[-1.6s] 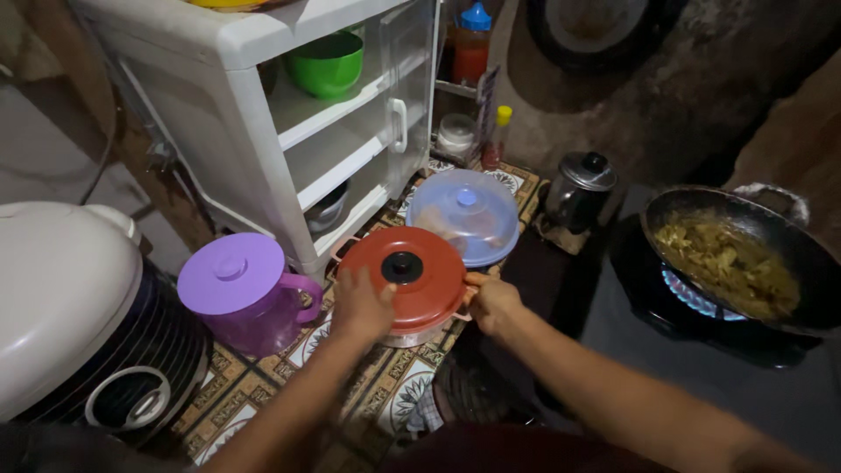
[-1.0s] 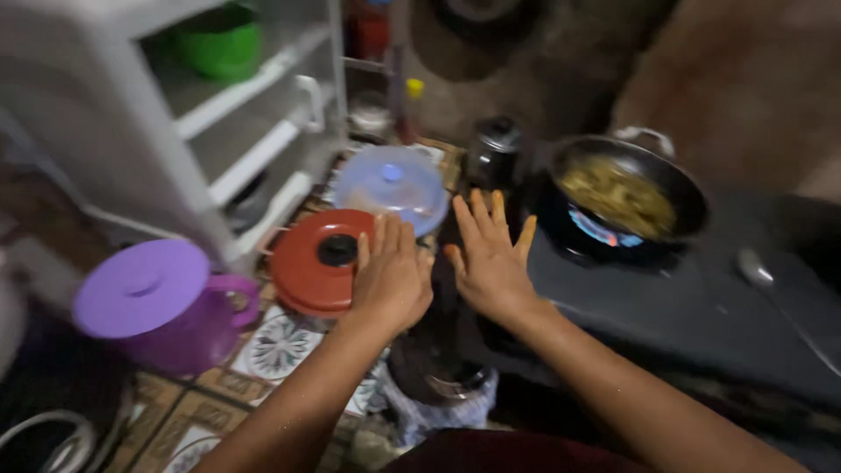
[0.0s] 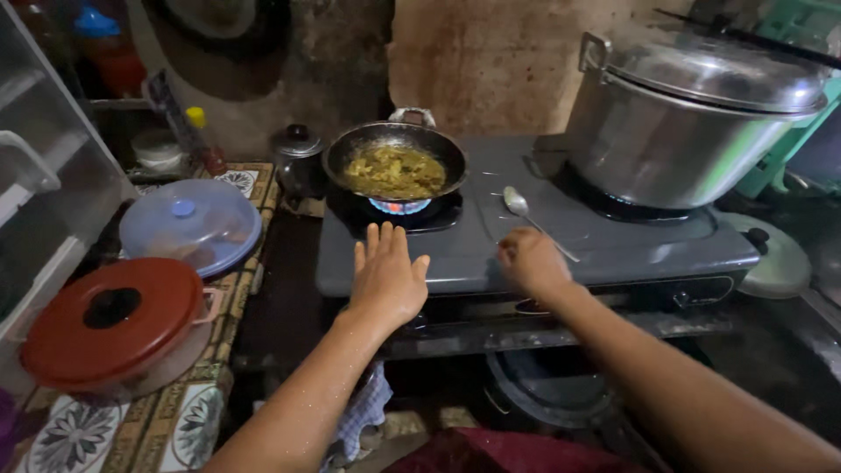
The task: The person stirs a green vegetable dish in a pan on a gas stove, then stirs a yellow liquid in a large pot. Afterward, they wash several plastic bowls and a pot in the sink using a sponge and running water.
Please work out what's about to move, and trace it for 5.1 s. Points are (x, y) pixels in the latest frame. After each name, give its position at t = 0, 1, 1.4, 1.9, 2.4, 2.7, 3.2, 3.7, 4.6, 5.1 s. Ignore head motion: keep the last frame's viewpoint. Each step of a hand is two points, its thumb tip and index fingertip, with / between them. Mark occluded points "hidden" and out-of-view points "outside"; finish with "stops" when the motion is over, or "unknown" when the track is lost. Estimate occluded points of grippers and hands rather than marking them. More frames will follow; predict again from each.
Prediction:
metal spoon: (536, 225) (536, 122) (479, 55) hidden hidden hidden (422, 128) (421, 135) (425, 145) (416, 125)
left hand: (423, 260)/(394, 228) (365, 199)/(334, 174) (348, 165)/(316, 143) (333, 136)/(298, 110) (336, 136)/(302, 116) (336, 141)/(306, 120) stops
right hand: (502, 256)/(503, 244) (545, 146)/(552, 144) (470, 76)/(467, 72) (414, 93)/(411, 87) (434, 92)/(434, 89) (427, 102)/(428, 106) (440, 129)/(433, 126) (449, 137)/(451, 131) (437, 147)/(439, 141) (439, 129)/(429, 125)

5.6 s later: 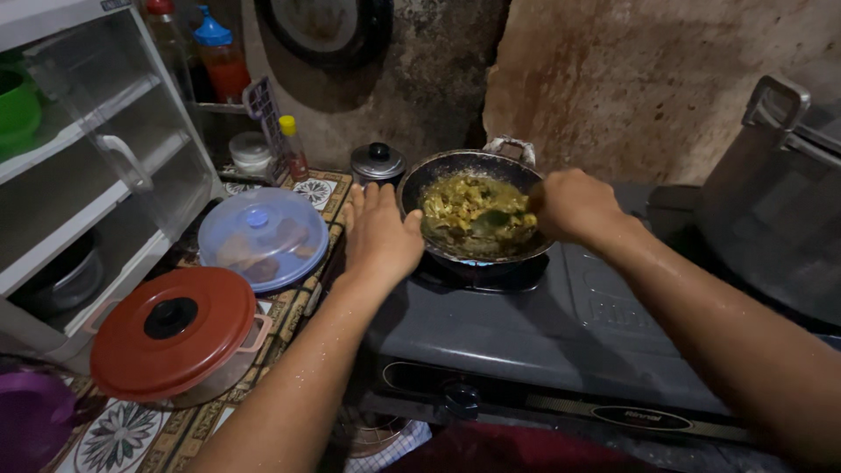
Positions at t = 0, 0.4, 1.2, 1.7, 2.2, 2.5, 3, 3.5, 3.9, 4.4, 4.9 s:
metal spoon: (520, 214) (514, 225) (597, 273) (607, 271) (625, 258) stops
large aluminium pot lid with black knob: (817, 118) (817, 118) (817, 118) (817, 118) (817, 118) (817, 118) (817, 118) outside outside outside outside
left hand: (416, 214)/(383, 185) (416, 216)/(384, 188) (421, 217)/(389, 186) (418, 227)/(386, 198) (515, 238)/(484, 190) (640, 223)/(615, 165) outside outside outside outside outside
right hand: (545, 217)/(524, 206) (540, 224)/(528, 212) (614, 279)/(609, 265) (598, 281)/(603, 258) (648, 274)/(677, 240) (793, 264)/(839, 224) outside outside outside outside outside

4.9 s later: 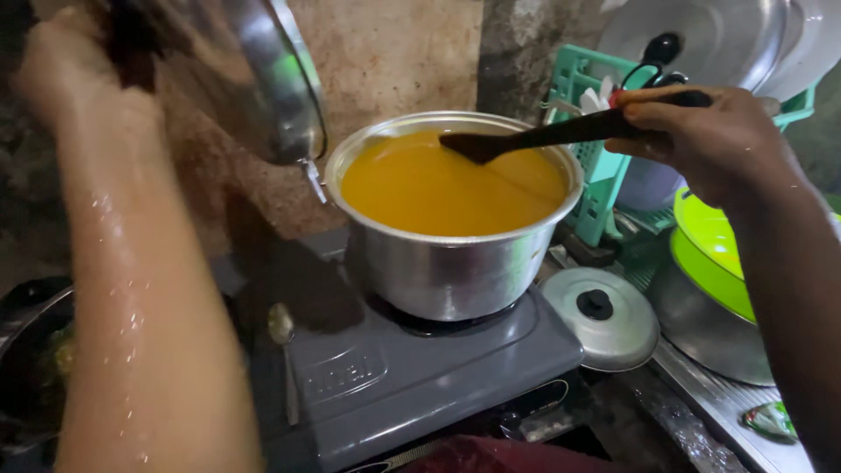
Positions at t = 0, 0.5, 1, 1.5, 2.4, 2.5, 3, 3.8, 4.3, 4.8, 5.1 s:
long black spatula: (568, 131) (564, 166) (542, 185) (485, 181) (551, 188) (527, 186) (475, 179) (519, 185) (493, 180) (589, 169) (545, 181)
large aluminium pot lid with black knob: (223, 59) (200, 138) (251, 167) (274, 166) (290, 166) (291, 168) (287, 172) (305, 179) (309, 176) (322, 166) (321, 165)
left hand: (71, 13)/outside (137, 159)/(137, 146) (196, 184)/(200, 176) (217, 179)/(219, 170) (231, 175)/(233, 168) (230, 176)/(231, 169) (226, 181)/(229, 175) (251, 194)/(255, 187) (248, 185)/(250, 178) (259, 175)/(262, 167) (260, 173)/(263, 164)
right hand: (638, 110)/(627, 105) (581, 137)/(589, 144) (578, 127)/(584, 141) (517, 156)/(527, 166) (593, 131)/(604, 141) (568, 133)/(579, 145) (503, 153)/(515, 168) (547, 141)/(562, 159) (527, 151)/(539, 170) (631, 128)/(645, 146) (586, 130)/(596, 144)

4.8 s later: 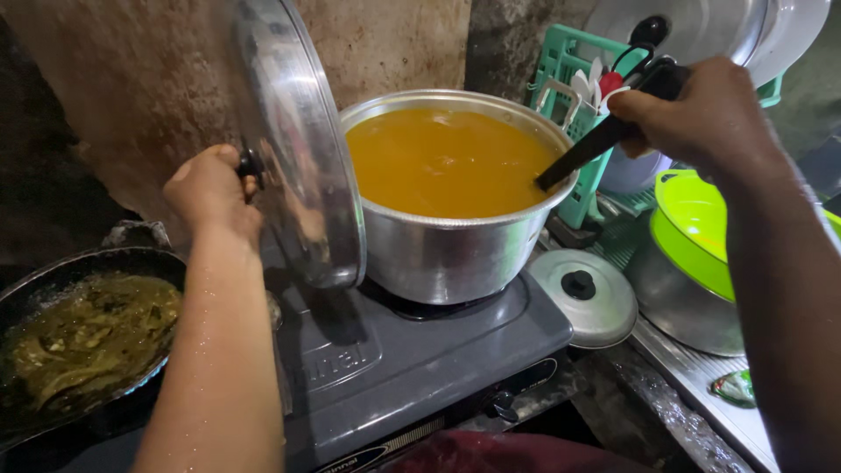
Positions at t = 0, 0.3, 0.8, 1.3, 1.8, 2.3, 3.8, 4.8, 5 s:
long black spatula: (589, 147) (549, 158) (474, 159) (491, 158) (495, 159) (498, 159) (495, 164) (514, 148) (534, 149)
large aluminium pot lid with black knob: (300, 145) (292, 145) (280, 156) (291, 149) (310, 166) (316, 170) (282, 216) stops
left hand: (229, 154)/(232, 145) (230, 152)/(233, 143) (234, 157)/(234, 144) (245, 135)/(240, 125) (275, 120)/(263, 113) (291, 112)/(284, 101) (233, 165)/(234, 161) (419, 155)/(379, 102) (409, 152)/(368, 101)
right hand: (619, 106)/(631, 124) (578, 107)/(586, 122) (495, 134)/(504, 144) (506, 137)/(516, 143) (508, 138)/(521, 147) (512, 140)/(523, 150) (505, 142)/(520, 155) (527, 124)/(544, 131) (549, 115)/(566, 134)

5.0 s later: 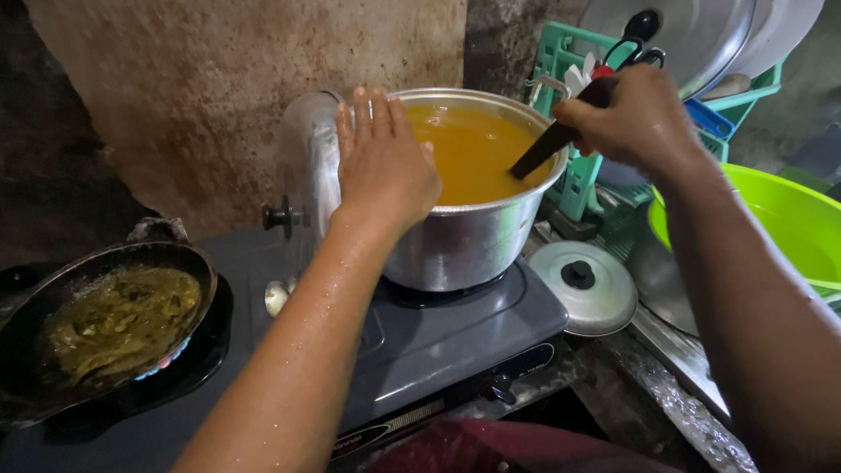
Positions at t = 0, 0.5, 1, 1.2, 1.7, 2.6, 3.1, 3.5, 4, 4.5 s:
long black spatula: (548, 145) (470, 157) (525, 149) (558, 146) (504, 154) (579, 149) (502, 164) (482, 156) (571, 147) (458, 166)
left hand: (426, 145)/(388, 95) (426, 150)/(387, 99) (415, 150)/(379, 103) (415, 148)/(377, 101) (414, 149)/(377, 101) (416, 146)/(378, 97) (412, 144)/(375, 95) (406, 141)/(368, 94) stops
right hand: (563, 111)/(580, 130) (487, 129)/(500, 146) (539, 123)/(556, 128) (574, 116)/(596, 132) (525, 112)/(538, 122) (593, 120)/(609, 134) (525, 125)/(534, 136) (495, 137)/(509, 139) (582, 117)/(602, 136) (475, 141)/(489, 156)

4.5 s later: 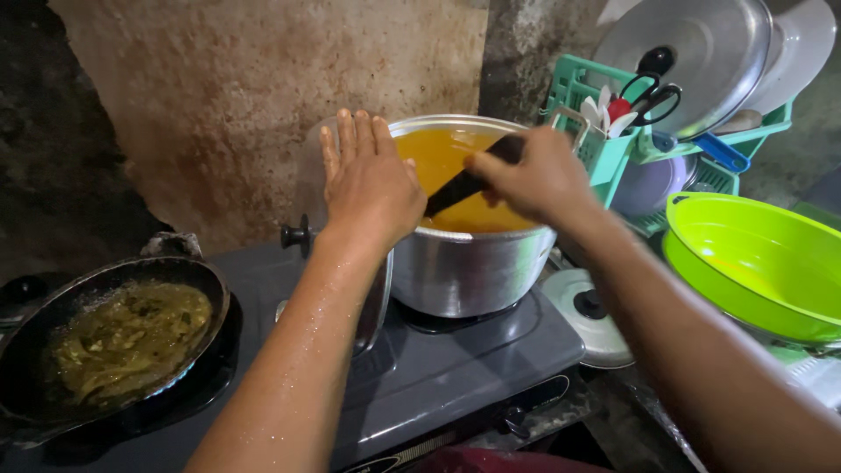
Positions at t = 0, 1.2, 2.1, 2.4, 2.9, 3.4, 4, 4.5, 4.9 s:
long black spatula: (461, 185) (470, 189) (633, 91) (636, 89) (643, 88) (616, 46) (570, 79) (546, 100) (537, 122)
large aluminium pot lid with black knob: (318, 221) (318, 221) (318, 221) (337, 222) (349, 151) (432, 141) (466, 158) (444, 166) (447, 164)
left hand: (409, 164)/(372, 116) (366, 149)/(324, 117) (278, 177)/(273, 176) (289, 215)/(295, 223) (284, 111)/(273, 102) (436, 94)/(432, 82) (467, 113)/(459, 101) (445, 126)/(439, 121) (457, 122)/(450, 111)
right hand: (478, 161)/(491, 176) (494, 151)/(504, 163) (694, 50)/(700, 65) (726, 35)/(730, 45) (722, 47)/(720, 65) (742, 81)/(723, 90) (678, 115)/(667, 116) (653, 133)/(642, 134) (624, 141)/(612, 147)

